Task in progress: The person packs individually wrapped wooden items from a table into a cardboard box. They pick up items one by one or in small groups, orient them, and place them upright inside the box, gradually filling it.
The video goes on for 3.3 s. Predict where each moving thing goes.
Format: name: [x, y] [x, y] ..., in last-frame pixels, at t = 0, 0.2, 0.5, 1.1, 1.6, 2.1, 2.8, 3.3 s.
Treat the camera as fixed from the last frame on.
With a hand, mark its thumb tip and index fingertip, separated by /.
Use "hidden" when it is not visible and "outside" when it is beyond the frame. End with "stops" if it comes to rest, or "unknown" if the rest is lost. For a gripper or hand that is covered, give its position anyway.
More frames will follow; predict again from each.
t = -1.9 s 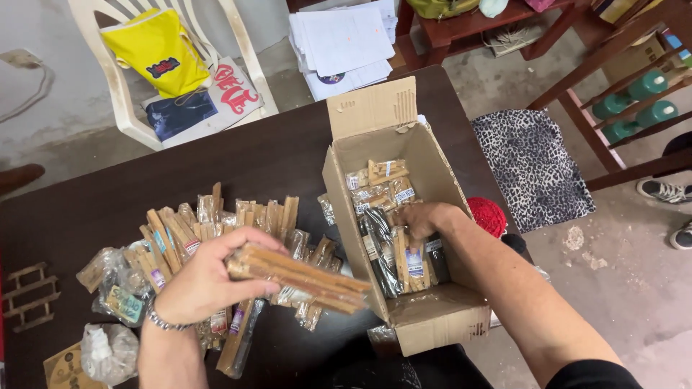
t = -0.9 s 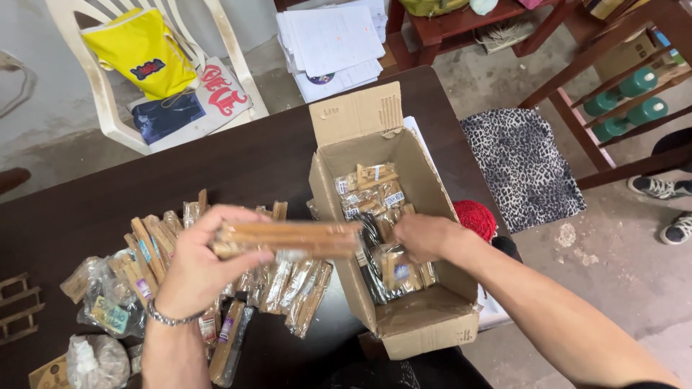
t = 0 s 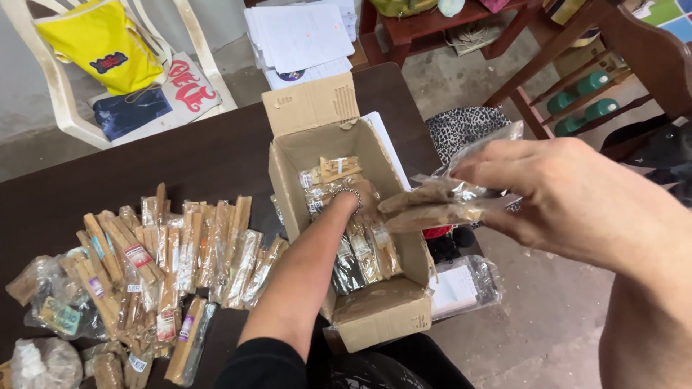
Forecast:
bundle of long wrapped wooden sticks: [373, 240] [375, 241] [370, 241] [374, 248] [374, 254] [375, 256] [354, 248] [354, 248]
bunch of short stick packets with blue label: [443, 197] [448, 197] [443, 199] [448, 207] [433, 205] [435, 209] [414, 215] [226, 368]
left hand: [383, 222]/[377, 203] [366, 212]/[365, 191] [345, 212]/[350, 203] [356, 212]/[364, 202] [377, 205]/[363, 205] [373, 214]/[365, 211] [379, 280]/[381, 281] [255, 383]/[206, 328]
right hand: [462, 225]/[446, 192] [461, 224]/[446, 194] [454, 227]/[439, 195] [459, 232]/[443, 200] [449, 221]/[433, 201] [452, 223]/[432, 202] [430, 225]/[406, 201] [238, 369]/[227, 361]

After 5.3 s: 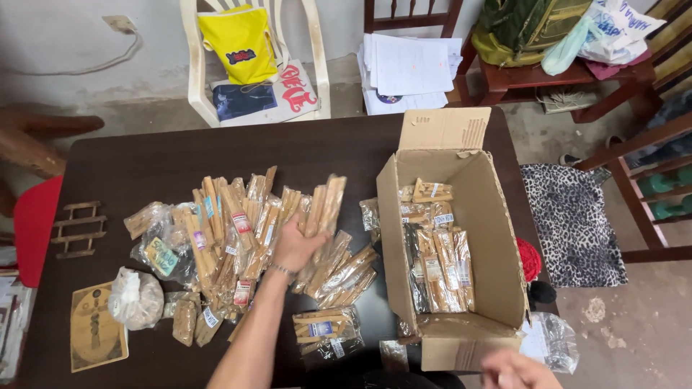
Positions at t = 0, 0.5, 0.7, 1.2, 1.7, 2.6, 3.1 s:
bunch of wrapped wooden stick packs: [322, 211] [457, 259] [471, 267] [463, 272] [460, 274] [462, 274] [441, 272]
left hand: [330, 234]/[318, 217] [455, 253]/[451, 261] [483, 269]/[476, 273] [447, 280]/[472, 287] [439, 262]/[451, 257] [428, 249]/[427, 248] [407, 245]/[421, 234]
right hand: [499, 367]/[479, 368] [489, 373]/outside unknown

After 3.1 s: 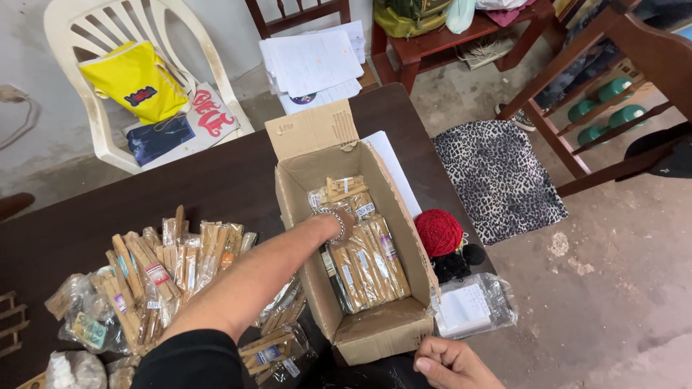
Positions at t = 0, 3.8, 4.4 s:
bunch of wrapped wooden stick packs: [368, 265] [345, 279] [345, 279]
stick pack with purple label: hidden [231, 262] [342, 241]
left hand: [332, 246]/[348, 230] [212, 276]/[211, 268] [337, 209]/[336, 213]
right hand: [419, 360]/[428, 374] [531, 312]/[540, 293] [342, 258]/[333, 228]

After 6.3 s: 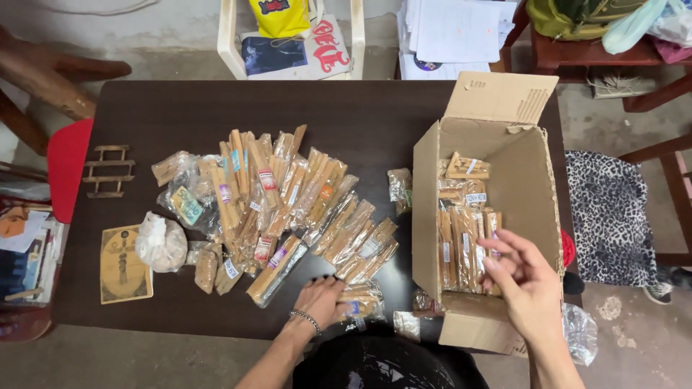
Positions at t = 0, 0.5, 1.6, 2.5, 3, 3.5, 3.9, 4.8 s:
stick pack with grey label: [362, 251] [374, 245] [347, 230] [416, 227] [486, 204] [484, 229] [450, 252] [455, 250]
stick pack with green label: hidden hidden hidden [525, 242] [490, 236] [497, 249] [472, 251] [532, 226]
left hand: [351, 308]/[345, 290] [373, 264]/[368, 243] [362, 245]/[358, 236] [444, 231]/[424, 230] [501, 207]/[489, 183] [492, 227]/[494, 168] [456, 217]/[452, 214] [487, 241]/[480, 229]
right hand: [488, 264]/[495, 233] [481, 313]/[483, 287] [470, 290]/[464, 272] [501, 239]/[498, 228] [474, 248]/[494, 225] [504, 228]/[509, 194] [461, 231]/[454, 205] [560, 232]/[563, 221]

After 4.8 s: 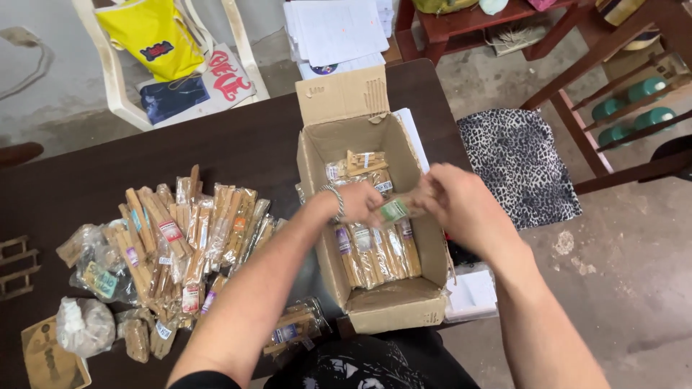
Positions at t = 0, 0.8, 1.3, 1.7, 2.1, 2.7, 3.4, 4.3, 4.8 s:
stick pack with green label: [396, 210] [393, 238] stops
stick pack with blue label: hidden hidden hidden hidden hidden [268, 244] [282, 251] [249, 268] [365, 198]
left hand: [377, 232]/[367, 223] [398, 227]/[389, 204] [378, 223]/[355, 196] [402, 225]/[382, 187] [412, 223]/[391, 204] [258, 276]/[263, 277] [298, 286]/[284, 271] [256, 281]/[262, 265] [366, 217]/[365, 206]
right hand: [422, 208]/[423, 197] [460, 345]/[464, 312] [462, 336]/[460, 306] [473, 340]/[472, 312] [475, 336]/[474, 310] [424, 335]/[420, 333] [367, 365]/[364, 360] [355, 352]/[350, 344] [384, 358]/[379, 349]

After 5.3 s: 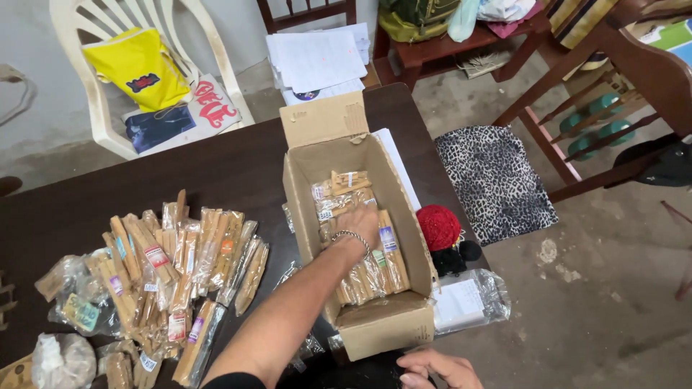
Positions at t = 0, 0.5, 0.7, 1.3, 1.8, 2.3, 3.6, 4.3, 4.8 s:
clear-wrapped wooden stick pack: [214, 243] [214, 243] [214, 243] [208, 237] [210, 246] [325, 181] [361, 251] [362, 258] [362, 258]
left hand: [370, 243]/[371, 223] [394, 242]/[384, 198] [262, 234]/[249, 214] [218, 257]/[218, 252] [204, 269]/[207, 263] [300, 200]/[296, 170] [357, 247]/[352, 235] [271, 310]/[258, 291] [212, 368]/[195, 359]
right hand: [403, 374]/[401, 367] [387, 369]/[386, 363] [367, 369]/[367, 364] [347, 361]/[341, 344] [328, 342]/[324, 332] [359, 357]/[353, 349] [395, 330]/[390, 319] [348, 348]/[340, 336] [228, 368]/[226, 357]

